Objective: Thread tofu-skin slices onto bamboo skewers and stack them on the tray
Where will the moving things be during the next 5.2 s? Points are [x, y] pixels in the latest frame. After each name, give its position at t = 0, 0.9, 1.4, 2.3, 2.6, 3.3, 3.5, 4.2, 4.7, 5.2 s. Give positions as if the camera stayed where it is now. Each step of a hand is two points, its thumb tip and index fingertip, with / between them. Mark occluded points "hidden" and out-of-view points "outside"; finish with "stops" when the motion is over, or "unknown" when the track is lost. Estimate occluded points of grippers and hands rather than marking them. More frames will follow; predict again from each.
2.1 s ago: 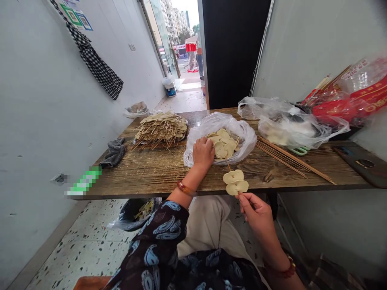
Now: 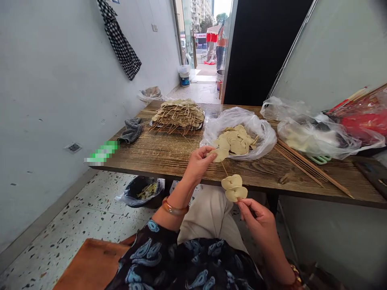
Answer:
bamboo skewer with tofu-skin slices: [233, 188] [234, 187] [235, 188] [237, 188] [237, 188] [236, 186] [236, 186] [232, 184] [226, 182] [230, 184]
oval tofu-skin slice: [220, 153] [222, 156] [224, 158] [229, 162] [228, 161] [233, 168] [233, 168] [227, 166] [222, 164] [225, 166]
left hand: [219, 154]/[218, 153] [222, 159]/[223, 157] [225, 160]/[223, 158] [228, 160]/[226, 159] [227, 160]/[225, 159] [231, 169]/[227, 169] [229, 166]/[229, 164] [231, 168]/[235, 162] [226, 164]/[230, 162] [231, 167]/[234, 164]
right hand: [240, 205]/[236, 209] [240, 204]/[236, 207] [242, 205]/[236, 206] [244, 206]/[239, 204] [243, 205]/[238, 205] [241, 201]/[236, 204] [243, 200]/[238, 204] [238, 199]/[233, 203] [234, 205]/[227, 204] [234, 199]/[229, 200]

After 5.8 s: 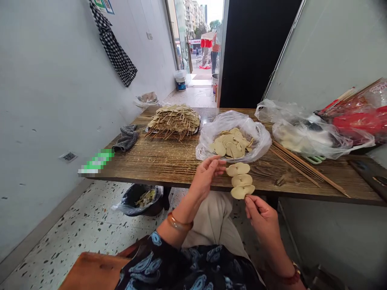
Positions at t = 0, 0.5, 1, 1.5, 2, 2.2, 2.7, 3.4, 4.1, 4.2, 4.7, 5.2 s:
bamboo skewer with tofu-skin slices: [242, 185] [243, 170] [243, 162] [243, 163] [237, 165] stops
oval tofu-skin slice: [238, 169] [240, 155] [241, 148] [241, 149] [233, 152] stops
oval tofu-skin slice: hidden [220, 149] [220, 147] [221, 147] [217, 131] [217, 132] [217, 130] [221, 131] stops
left hand: [219, 160]/[221, 158] [215, 147]/[212, 148] [217, 151]/[215, 151] [220, 153]/[217, 154] [219, 132]/[217, 130] [218, 132]/[214, 132] [216, 132]/[213, 131] [219, 135]/[217, 135] [218, 133]/[215, 133] [218, 132]/[215, 133] [218, 133]/[216, 134] [220, 135]/[217, 136]
right hand: [245, 199]/[240, 201] [248, 181]/[243, 185] [247, 173]/[242, 176] [247, 173]/[242, 175] [243, 174]/[240, 181] [242, 174]/[239, 181] stops

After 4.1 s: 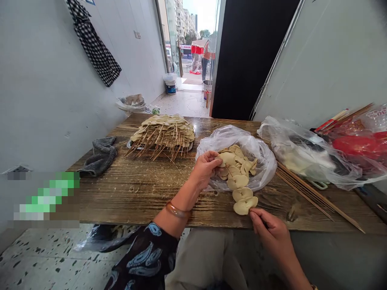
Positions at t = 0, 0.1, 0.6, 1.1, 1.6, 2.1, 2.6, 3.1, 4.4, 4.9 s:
bamboo skewer with tofu-skin slices: [244, 199] [244, 199] [245, 199] [245, 198] [245, 196] [246, 195] [236, 188] [238, 184] [236, 181] [239, 178]
oval tofu-skin slice: [238, 182] [238, 182] [238, 183] [238, 182] [238, 180] [240, 178] [230, 173] [230, 172] [231, 171] [234, 168]
oval tofu-skin slice: [227, 159] [227, 158] [226, 160] [228, 160] [232, 162] [234, 165] [222, 160] [223, 161] [224, 160] [229, 159]
left hand: [225, 161]/[218, 158] [224, 160]/[218, 158] [225, 161]/[220, 160] [226, 162]/[222, 161] [228, 166]/[226, 164] [230, 160]/[233, 163] [225, 159]/[230, 159] [228, 161]/[229, 162] [229, 163]/[231, 160] [229, 160]/[233, 161]
right hand: [252, 215]/[246, 216] [251, 215]/[246, 216] [251, 215]/[246, 215] [250, 213]/[246, 214] [250, 211]/[245, 214] [252, 211]/[245, 213] [241, 206]/[236, 207] [244, 204]/[239, 202] [243, 201]/[238, 201] [247, 198]/[242, 199]

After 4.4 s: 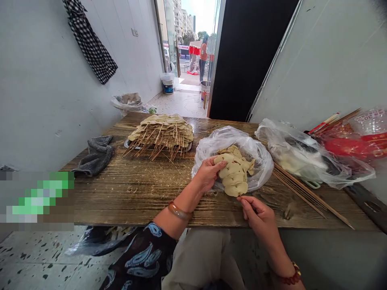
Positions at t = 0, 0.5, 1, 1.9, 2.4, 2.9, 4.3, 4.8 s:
bamboo skewer with tofu-skin slices: [235, 181] [238, 179] [240, 176] [173, 114] [151, 129] [162, 124] stops
oval tofu-skin slice: [230, 171] [234, 168] [236, 165] [145, 103] hidden hidden hidden hidden
oval tofu-skin slice: [224, 160] [229, 159] [233, 157] [140, 97] hidden hidden hidden hidden
thin bamboo skewer: hidden hidden hidden hidden hidden hidden [281, 169] [293, 177]
left hand: [230, 163]/[231, 160] [230, 160]/[233, 161] [232, 169]/[229, 169] [222, 158]/[224, 165] unknown
right hand: [242, 201]/[237, 200] [247, 197]/[241, 198] [246, 198]/[240, 197] [155, 123]/[161, 128] [135, 123]/[138, 125] [191, 141]/[191, 145] [284, 175]/[285, 178] [307, 185]/[301, 182]

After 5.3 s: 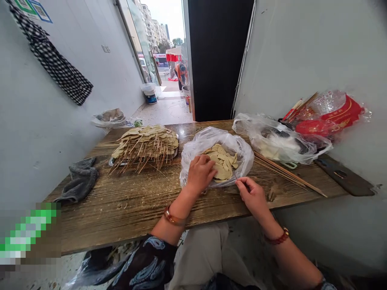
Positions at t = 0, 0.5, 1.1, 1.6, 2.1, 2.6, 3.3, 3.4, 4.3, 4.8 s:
thin bamboo skewer: [227, 180] [230, 182] [231, 180] [223, 177] [220, 180] stops
left hand: [215, 170]/[215, 163] [218, 170]/[220, 169] [219, 172]/[222, 172] [210, 161]/[208, 158] [211, 162]/[207, 161] [213, 164]/[210, 162] stops
right hand: [237, 182]/[236, 186] [238, 182]/[236, 186] [239, 180]/[237, 185] [234, 186]/[230, 186] [227, 190]/[220, 187] stops

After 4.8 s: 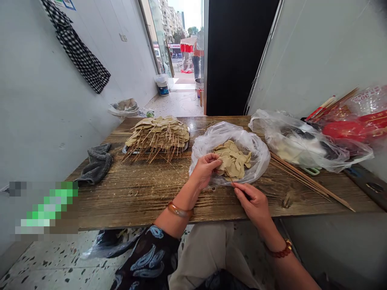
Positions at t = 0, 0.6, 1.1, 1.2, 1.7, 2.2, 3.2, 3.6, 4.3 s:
thin bamboo skewer: [230, 176] [231, 176] [234, 180] [235, 180] [233, 179] [242, 173] [242, 167] [241, 167] [229, 178]
oval tofu-skin slice: [224, 161] [228, 162] [234, 171] [238, 176] [234, 171] [242, 174] [243, 174] [242, 174] [230, 181]
oval tofu-skin slice: hidden hidden hidden hidden hidden [230, 168] [230, 166] [229, 165] [220, 155]
left hand: [224, 161]/[220, 160] [229, 163]/[224, 162] [234, 173]/[229, 171] [238, 177]/[232, 175] [235, 167]/[227, 175] [228, 163]/[229, 165] [228, 166]/[228, 167] [228, 169]/[230, 170] [220, 155]/[217, 153]
right hand: [236, 189]/[229, 185] [238, 188]/[231, 185] [239, 187]/[235, 189] [240, 186]/[236, 188] [239, 187]/[234, 186] [247, 184]/[243, 184] [246, 184]/[242, 184] [246, 184]/[242, 183] [237, 190]/[232, 191]

